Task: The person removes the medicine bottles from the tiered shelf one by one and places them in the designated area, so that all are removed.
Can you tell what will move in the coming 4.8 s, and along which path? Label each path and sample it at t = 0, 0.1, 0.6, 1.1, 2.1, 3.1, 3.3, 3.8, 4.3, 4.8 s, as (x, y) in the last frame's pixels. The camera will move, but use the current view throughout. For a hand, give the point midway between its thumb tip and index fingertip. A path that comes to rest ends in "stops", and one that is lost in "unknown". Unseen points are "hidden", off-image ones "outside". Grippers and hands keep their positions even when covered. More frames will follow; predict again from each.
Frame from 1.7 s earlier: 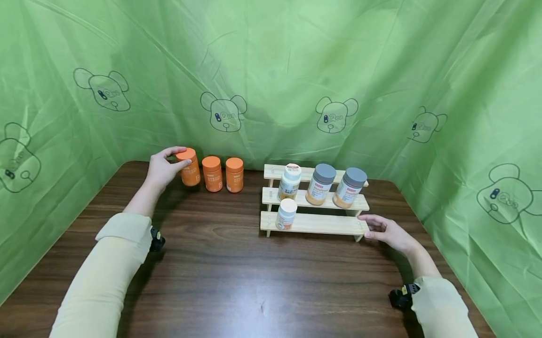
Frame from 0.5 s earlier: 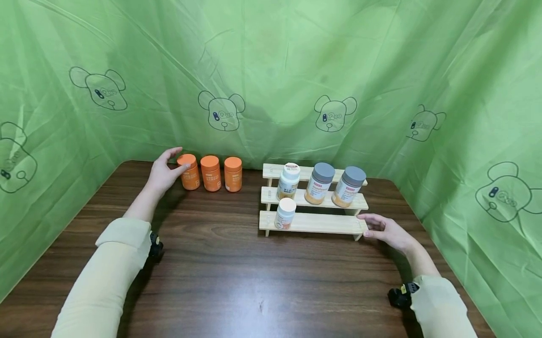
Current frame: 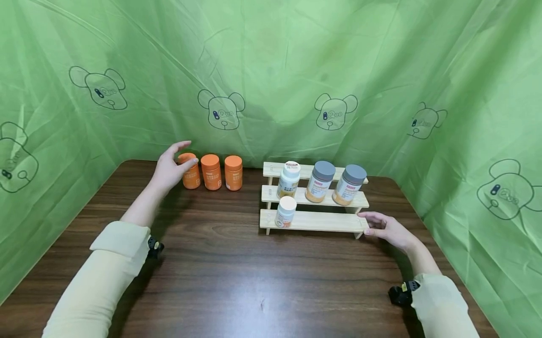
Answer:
white bottle with blue and gold label: (290, 179) (290, 179) (290, 179) (290, 179) (290, 179) (290, 179) (290, 179) (290, 178) (283, 175) (271, 178)
left hand: (190, 149) (193, 148) (204, 146) (221, 149) (272, 164) (299, 169) (298, 169) (298, 168) (292, 160) (279, 164)

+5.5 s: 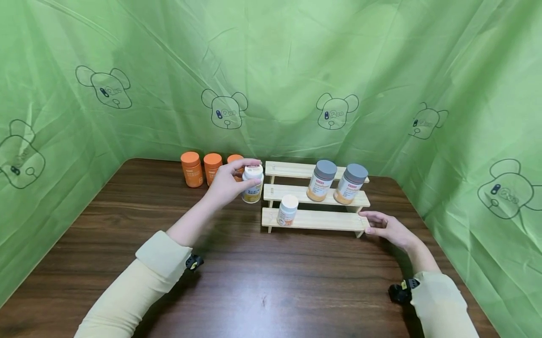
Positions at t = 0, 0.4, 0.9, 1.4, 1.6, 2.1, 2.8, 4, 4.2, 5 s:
white bottle with blue and gold label: (252, 183) (244, 186) (240, 190) (236, 192) stops
left hand: (258, 171) (249, 176) (242, 180) (238, 182) (237, 182) (236, 181) (240, 169) (282, 150) (289, 150) (313, 160)

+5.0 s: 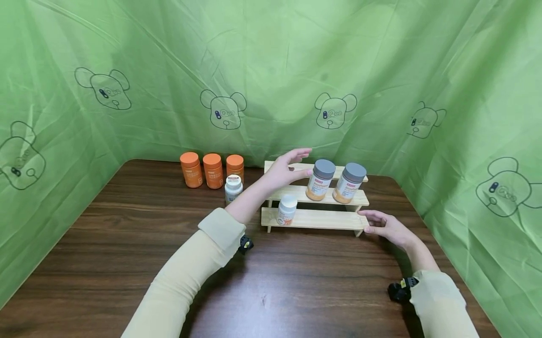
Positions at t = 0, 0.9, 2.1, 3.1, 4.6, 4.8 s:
gray-capped bottle with white and orange label: (320, 179) (320, 179) (319, 179) (315, 173) (286, 169) (280, 170)
left hand: (312, 160) (330, 165) (327, 169) (323, 160) (291, 153) (283, 153)

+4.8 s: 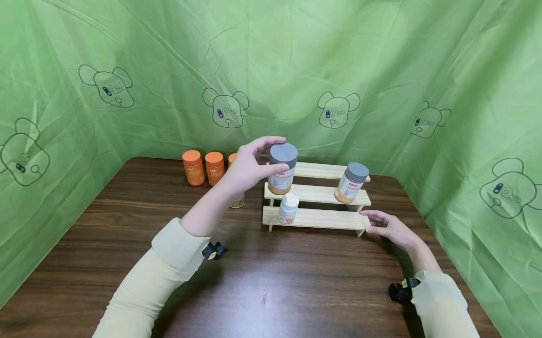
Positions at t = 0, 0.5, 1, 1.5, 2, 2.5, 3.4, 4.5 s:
gray-capped bottle with white and orange label: (282, 169) (262, 168) (240, 172) (221, 174) (212, 181) (212, 184) (212, 188) (213, 189)
left hand: (285, 152) (263, 151) (238, 155) (219, 160) (209, 169) (209, 172) (210, 176) (213, 166)

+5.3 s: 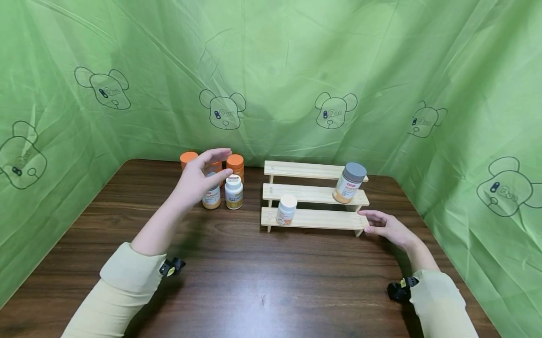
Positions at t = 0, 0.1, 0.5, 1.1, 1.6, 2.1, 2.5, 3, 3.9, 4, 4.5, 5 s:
left hand: (228, 160) (231, 159) (249, 159) (280, 159) (304, 156) (331, 160) (345, 162) (354, 170) stops

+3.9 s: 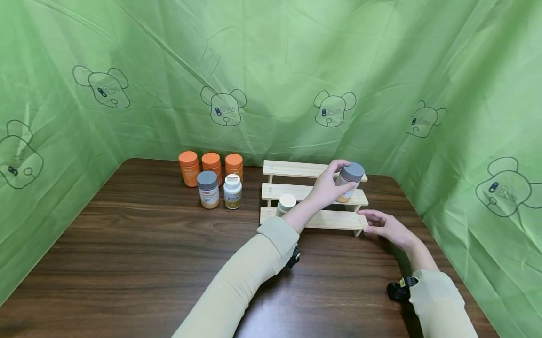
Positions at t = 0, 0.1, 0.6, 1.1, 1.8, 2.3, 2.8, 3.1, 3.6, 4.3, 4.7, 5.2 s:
gray-capped bottle with white and orange label: (349, 182) (349, 182) (347, 182) (346, 182) (344, 182) (340, 183) (331, 181) (326, 179) (314, 176) (292, 175) (275, 173) (252, 172)
left hand: (353, 173) (352, 173) (350, 173) (350, 173) (348, 173) (345, 172) (336, 170) (330, 167) (317, 163) (292, 161) (274, 159) (248, 158)

